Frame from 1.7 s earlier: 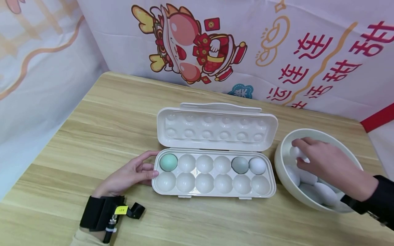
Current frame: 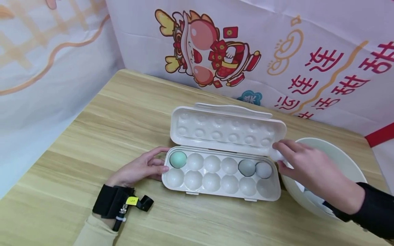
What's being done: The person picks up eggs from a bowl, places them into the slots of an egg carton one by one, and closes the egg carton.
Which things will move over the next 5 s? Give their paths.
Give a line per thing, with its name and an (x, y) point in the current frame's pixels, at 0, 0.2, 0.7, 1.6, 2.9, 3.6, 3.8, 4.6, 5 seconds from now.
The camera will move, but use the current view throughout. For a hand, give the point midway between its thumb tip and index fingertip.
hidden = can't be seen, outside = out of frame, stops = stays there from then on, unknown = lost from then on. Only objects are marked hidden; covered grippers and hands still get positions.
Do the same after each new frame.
white egg: (278, 154) (271, 154) (256, 156) (229, 165) stops
right hand: (271, 157) (265, 156) (251, 158) (226, 167) (228, 166) (235, 165) (241, 165) (263, 168) (276, 168)

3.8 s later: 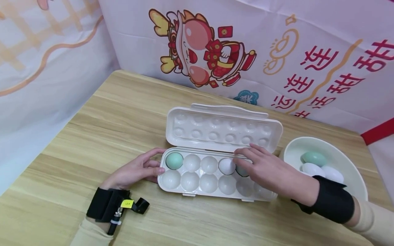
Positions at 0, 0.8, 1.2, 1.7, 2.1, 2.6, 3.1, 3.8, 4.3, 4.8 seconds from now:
white egg: (313, 170) (313, 170) (313, 170) (313, 170) (313, 170) (313, 170) (313, 170) (316, 173) (316, 173) (322, 174)
right hand: (237, 166) (260, 168) (272, 168) (289, 170) (297, 170) (303, 174) (303, 175) (302, 177) (305, 176) (312, 178)

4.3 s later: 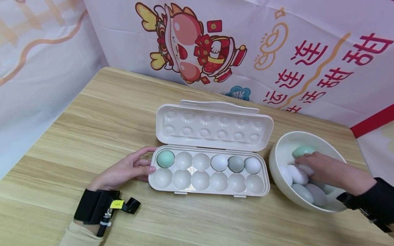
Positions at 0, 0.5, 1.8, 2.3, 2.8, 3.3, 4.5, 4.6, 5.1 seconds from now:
white egg: (306, 168) (312, 169) (300, 167) (294, 168) (289, 168) (276, 167) hidden hidden hidden
right hand: (296, 171) (303, 173) (292, 167) (292, 169) (286, 170) (275, 164) (222, 168) (219, 169) (202, 160)

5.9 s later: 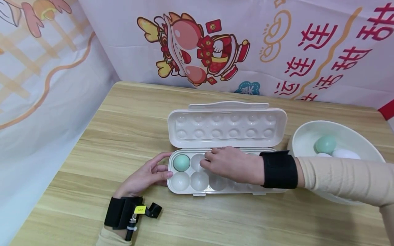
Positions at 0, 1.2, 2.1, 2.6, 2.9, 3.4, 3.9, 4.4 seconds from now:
right hand: (209, 166) (215, 161) (239, 155) (250, 155) (257, 154) (266, 153) (282, 149) (296, 149)

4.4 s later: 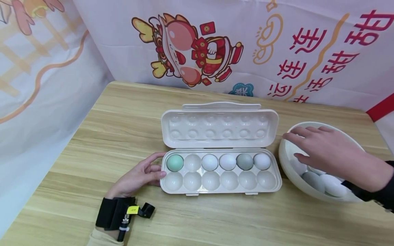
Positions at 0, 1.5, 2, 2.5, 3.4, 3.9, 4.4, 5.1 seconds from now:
pale green egg: (315, 144) (315, 144) (315, 144) (314, 143) (310, 143) (312, 140) (313, 137) (305, 139)
right hand: (287, 149) (298, 150) (304, 149) (305, 148) (300, 148) (300, 145) (302, 144) (294, 145)

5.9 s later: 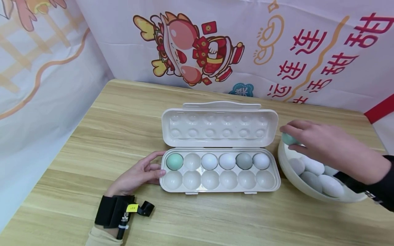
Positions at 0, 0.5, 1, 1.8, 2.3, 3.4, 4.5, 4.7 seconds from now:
pale green egg: (290, 139) (279, 142) (266, 146) (242, 159) (232, 162) (201, 164) (189, 164) (190, 165)
right hand: (282, 144) (272, 146) (258, 150) (236, 161) (226, 164) (196, 166) (186, 160) (185, 159)

